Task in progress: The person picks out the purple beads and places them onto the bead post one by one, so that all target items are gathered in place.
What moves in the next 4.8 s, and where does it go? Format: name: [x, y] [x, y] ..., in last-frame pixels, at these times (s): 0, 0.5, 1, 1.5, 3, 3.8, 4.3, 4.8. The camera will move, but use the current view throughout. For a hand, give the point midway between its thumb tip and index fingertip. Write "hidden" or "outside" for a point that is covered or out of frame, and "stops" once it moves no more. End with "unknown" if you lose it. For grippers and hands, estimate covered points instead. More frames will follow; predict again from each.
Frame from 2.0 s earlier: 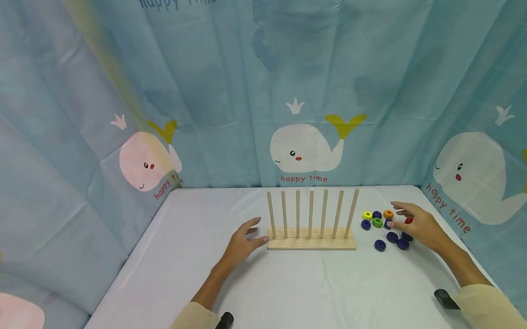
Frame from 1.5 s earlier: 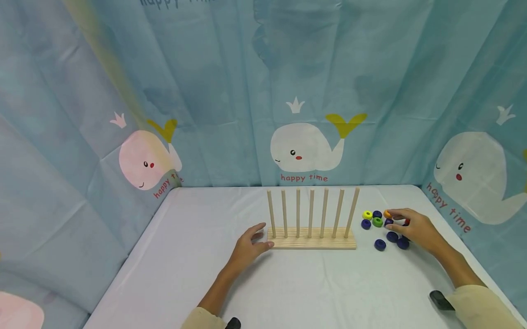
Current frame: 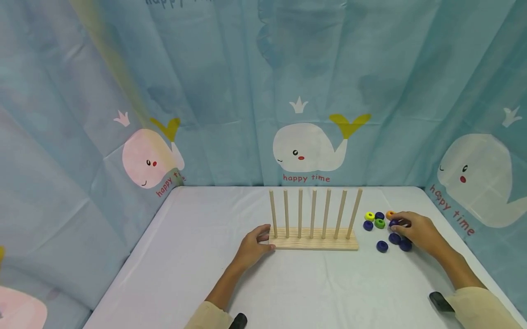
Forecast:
purple bead: [394, 223] [395, 216] [392, 212] [389, 209] [372, 197] [359, 195] [351, 194] [340, 194]
right hand: [390, 226] [389, 220] [389, 214] [388, 211] [371, 200] [356, 200] [350, 198] [337, 196]

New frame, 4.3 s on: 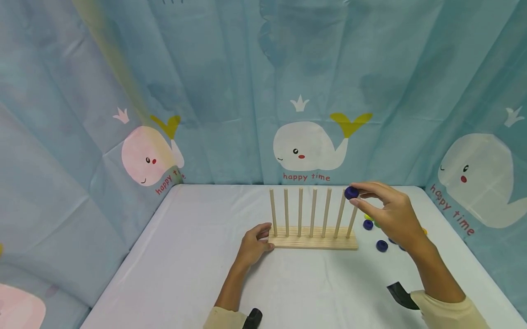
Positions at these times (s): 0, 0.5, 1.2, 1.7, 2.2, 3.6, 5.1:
purple bead: [352, 193] [341, 193] [320, 192] [309, 192] [302, 191] [281, 186] [276, 234]
right hand: [350, 198] [338, 195] [317, 195] [305, 195] [297, 195] [276, 188] [268, 187]

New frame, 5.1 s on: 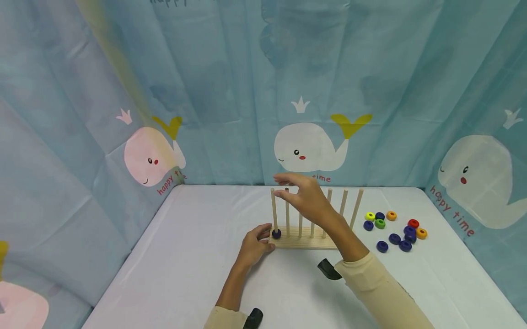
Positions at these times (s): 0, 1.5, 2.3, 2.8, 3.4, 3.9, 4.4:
right hand: [269, 187] [325, 186] [353, 193] [367, 192] [377, 193] [373, 201] [369, 209]

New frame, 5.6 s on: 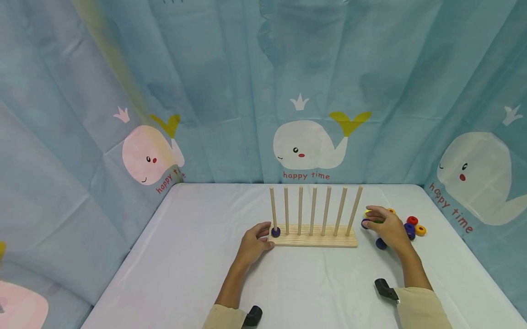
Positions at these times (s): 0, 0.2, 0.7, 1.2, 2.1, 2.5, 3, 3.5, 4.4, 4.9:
purple bead: [366, 223] [365, 223] [363, 224] [363, 224] [369, 210] [372, 202] [374, 195] [373, 189] [367, 183] [357, 181]
right hand: [362, 215] [360, 216] [359, 221] [359, 223] [366, 208] [370, 200] [372, 194] [371, 189] [364, 185] [353, 183]

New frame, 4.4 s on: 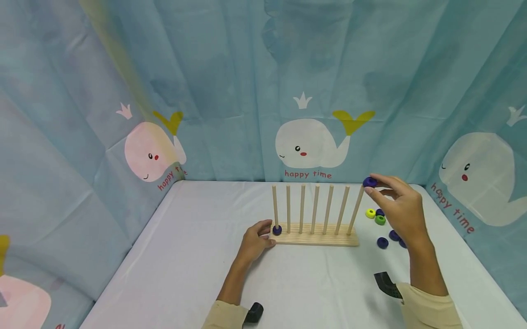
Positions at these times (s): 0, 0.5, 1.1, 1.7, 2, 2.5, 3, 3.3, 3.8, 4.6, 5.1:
purple bead: [370, 183] [359, 180] [337, 184] [318, 185] [311, 185] [299, 184] [291, 184] [286, 183] [280, 184] [274, 183] [277, 226]
right hand: [366, 184] [356, 182] [333, 185] [313, 187] [305, 187] [294, 186] [286, 186] [281, 184] [275, 183] [269, 184] [274, 183]

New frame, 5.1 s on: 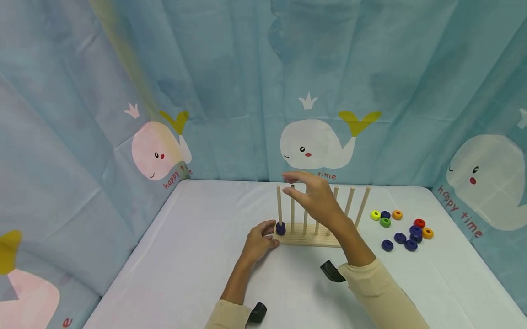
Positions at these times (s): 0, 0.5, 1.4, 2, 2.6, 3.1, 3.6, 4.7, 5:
right hand: [278, 183] [294, 182] [332, 187] [358, 190] [382, 188] [398, 190] [412, 197] [417, 220] [419, 226]

